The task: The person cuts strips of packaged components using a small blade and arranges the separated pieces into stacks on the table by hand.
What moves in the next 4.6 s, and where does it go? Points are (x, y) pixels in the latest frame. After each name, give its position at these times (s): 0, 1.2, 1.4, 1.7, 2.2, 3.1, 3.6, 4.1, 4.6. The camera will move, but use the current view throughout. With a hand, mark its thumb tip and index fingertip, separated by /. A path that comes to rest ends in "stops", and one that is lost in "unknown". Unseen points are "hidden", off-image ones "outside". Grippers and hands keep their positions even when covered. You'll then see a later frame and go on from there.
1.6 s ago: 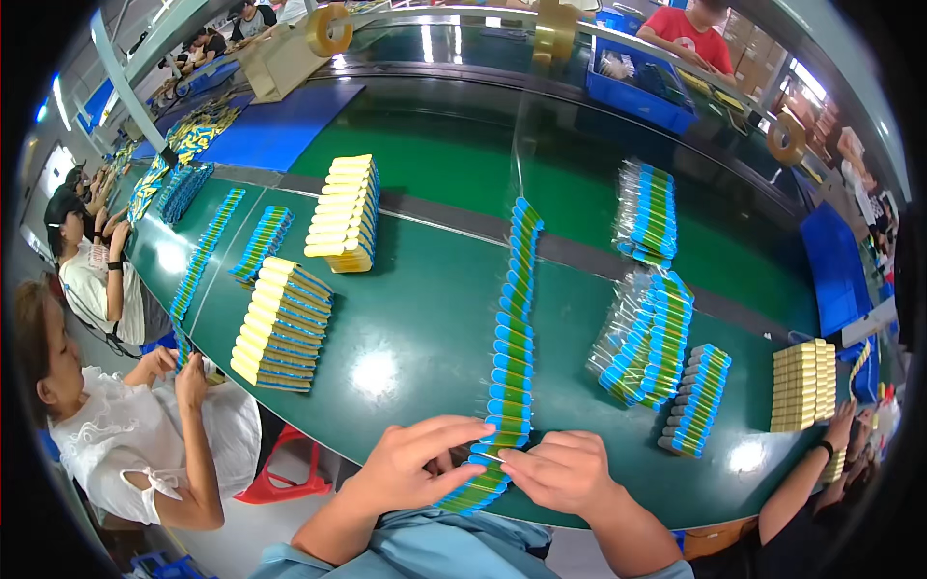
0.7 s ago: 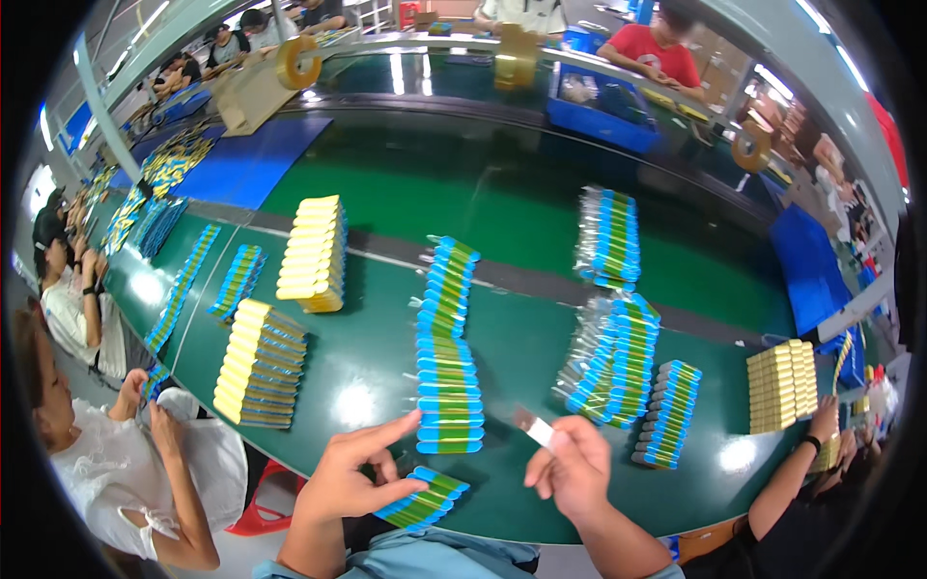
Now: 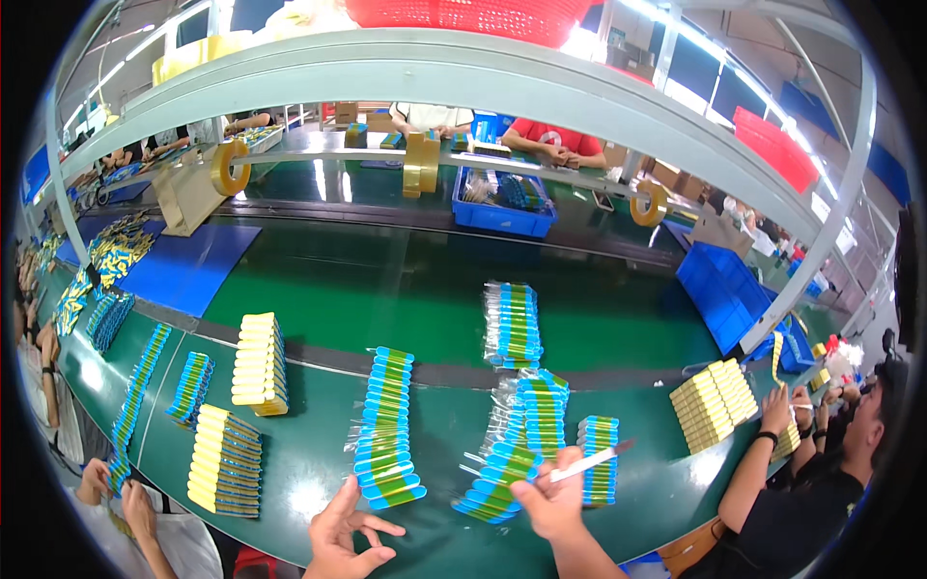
small blade with white handle: (587, 463) (447, 517) (440, 507) (464, 484) (424, 531) (473, 498) (453, 520) (550, 466) (645, 384)
blue-green strip of packets: (385, 466) (408, 551) (396, 555) (380, 557) (396, 559) (357, 546) (400, 539) (469, 490) (578, 393)
blue-green strip of packets: (388, 388) (396, 451) (394, 461) (385, 463) (393, 461) (346, 445) (301, 403) (369, 451) (387, 467)
left hand: (394, 553)/(354, 479) (363, 520)/(342, 470) (382, 527)/(356, 470) (377, 528)/(373, 485) (386, 539)/(375, 501) (351, 521)/(321, 460) (331, 488)/(297, 432) (372, 495)/(368, 467) (371, 502)/(368, 488)
right hand: (508, 487)/(557, 462) (401, 556)/(433, 524) (424, 543)/(442, 519) (476, 493)/(482, 488) (432, 534)/(420, 524) (499, 496)/(481, 504) (422, 554)/(439, 529) (483, 502)/(521, 474) (589, 400)/(625, 383)

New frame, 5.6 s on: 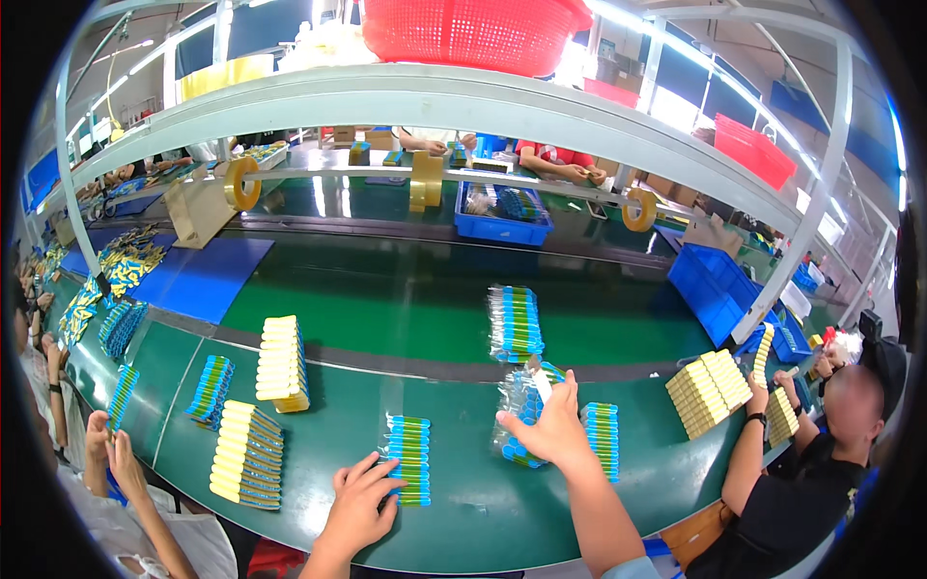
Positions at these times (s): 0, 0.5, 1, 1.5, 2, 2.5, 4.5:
small blade with white handle: (542, 384) (534, 389) (529, 380) (576, 376) (570, 378) (555, 381) (544, 505)
blue-green strip of packets: (408, 460) (411, 463) (409, 460) (395, 445) stops
left hand: (397, 501)/(406, 488) (404, 502)/(413, 488) (396, 497)/(404, 479) (486, 450)/(476, 423) (520, 418)/(503, 398) (516, 434)/(481, 400) (408, 440)/(414, 418)
right hand: (509, 418)/(559, 388) (520, 416)/(558, 372) (542, 393)/(555, 372) (565, 401)/(576, 389) (549, 400)/(559, 388) (527, 400)/(543, 391) (560, 503)/(577, 493)

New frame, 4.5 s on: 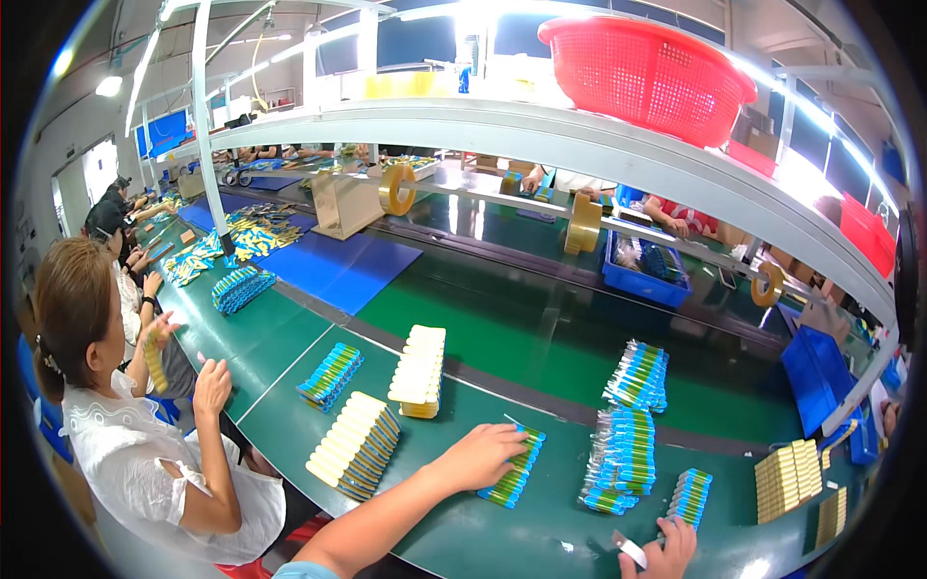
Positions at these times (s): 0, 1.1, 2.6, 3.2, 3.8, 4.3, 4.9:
blue-green strip of packets: (513, 466) (513, 498) (507, 507) (501, 520) (493, 521) (464, 561) (471, 567)
blue-green strip of packets: (688, 499) (660, 482) (541, 435) (526, 448) (521, 451) (512, 493) (507, 498)
blue-green strip of packets: hidden hidden (687, 509) (687, 509) (690, 508) (742, 484) (560, 416)
left hand: (518, 465)/(530, 446) (522, 480)/(533, 460) (518, 483)/(519, 461) (508, 498)/(508, 474) (520, 489)/(512, 464) (524, 495)/(523, 475) (513, 485)/(514, 466)
right hand: (634, 554)/(652, 547) (654, 462)/(661, 440) (550, 422)/(554, 416) (534, 390)/(547, 369) (712, 497)/(727, 496) (747, 482)/(758, 469) (575, 406)/(588, 393)

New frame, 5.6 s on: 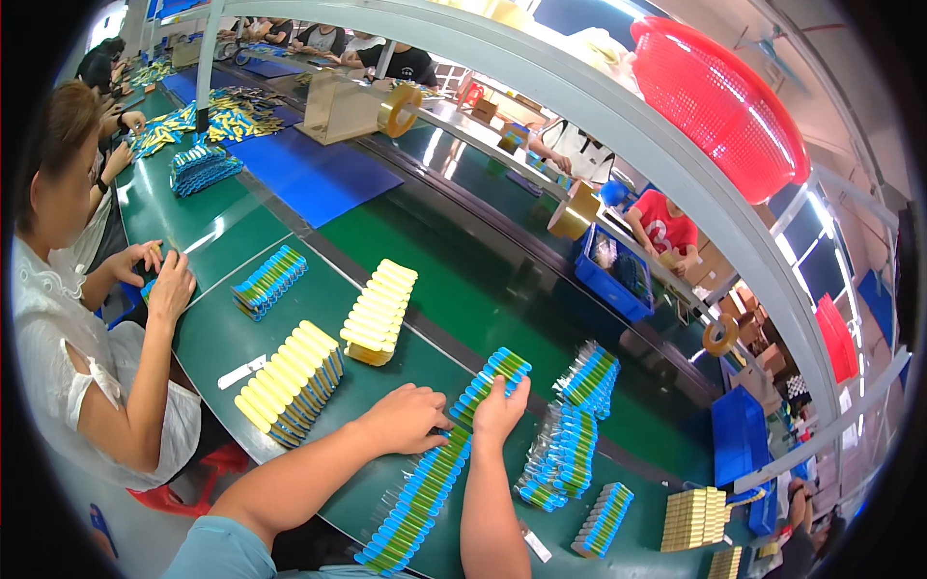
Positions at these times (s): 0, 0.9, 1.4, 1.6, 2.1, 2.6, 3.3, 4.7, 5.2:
blue-green strip of packets: (401, 533) (402, 532) (392, 527) (396, 531) (392, 525) (396, 516) (423, 476) hidden hidden
blue-green strip of packets: (443, 460) (444, 453) (435, 462) (438, 463) (436, 458) (432, 461) (449, 441) (458, 448) (444, 451)
blue-green strip of packets: (488, 386) (493, 387) (515, 385) (502, 378) (472, 398) (472, 402) (479, 401) (485, 385) (479, 383)
left hand: (446, 444)/(451, 429) (451, 437)/(448, 422) (452, 428)/(458, 386) (459, 437)/(467, 386) (448, 434)/(456, 382) (449, 433)/(448, 420) (456, 429)/(474, 411) (417, 486)/(438, 461) (414, 491)/(408, 434)
right hand: (505, 377)/(510, 371) (509, 381)/(517, 372) (527, 378)/(539, 370) (524, 371)/(530, 362) (496, 387)/(503, 381) (491, 389)/(496, 385) (475, 403)/(491, 375) (543, 545)/(555, 542) (527, 551)/(541, 547)

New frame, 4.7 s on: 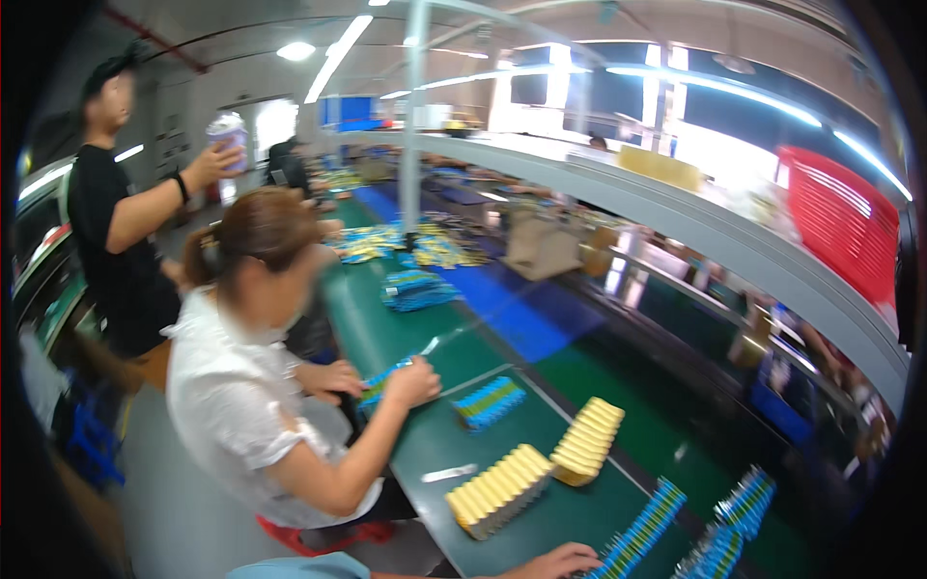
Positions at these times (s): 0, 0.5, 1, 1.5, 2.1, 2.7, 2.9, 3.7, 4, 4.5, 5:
blue-green strip of packets: hidden hidden outside outside outside outside outside outside outside (721, 566) hidden
blue-green strip of packets: (620, 557) (608, 558) (615, 561) (602, 571) (606, 575) outside outside (603, 576) (598, 570) outside outside
blue-green strip of packets: (659, 507) (655, 505) (657, 515) (658, 521) (655, 523) (677, 529) (674, 538) (661, 532) (668, 528) (676, 529) outside
left hand: outside/(599, 566) outside/(581, 542) outside/(583, 568) outside/(580, 573) outside outside outside outside/(577, 559) outside/(570, 550) outside outside/(562, 561)

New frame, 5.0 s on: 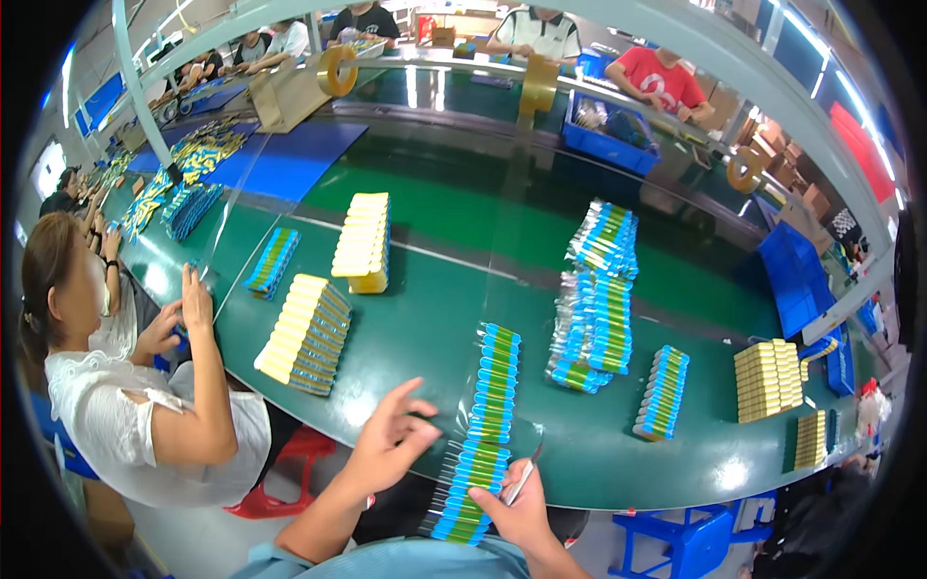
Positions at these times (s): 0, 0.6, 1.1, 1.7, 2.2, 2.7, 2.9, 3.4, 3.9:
small blade with white handle: (523, 478) (527, 476) (477, 489) (557, 490) (720, 347) (735, 413) (585, 388) (518, 362) (515, 362)
blue-green strip of packets: (468, 492) (459, 475) (463, 493) (489, 490) (607, 338) stops
blue-green strip of packets: (494, 384) (476, 395) (487, 416) (474, 390) (454, 403) (475, 448) (469, 454) (456, 464) (455, 464)
blue-green strip of packets: (663, 391) (663, 391) (663, 391) (663, 391) (663, 391) (685, 410) (534, 406) (480, 377) (476, 374)
left hand: (425, 426)/(411, 380) (450, 474)/(466, 434) (456, 492)/(475, 450) (442, 526)/(442, 403) (444, 474)/(441, 435) (473, 457)/(470, 445) (472, 456)/(478, 437) (454, 466)/(464, 450) (455, 465)/(461, 447)
right hand: (475, 489)/(508, 476) (536, 492)/(540, 483) (498, 493)/(493, 483) (507, 493)/(539, 491) (676, 352)/(706, 356) (699, 410)/(720, 412) (549, 387)/(566, 372) (498, 359)/(511, 360) (494, 359)/(508, 358)

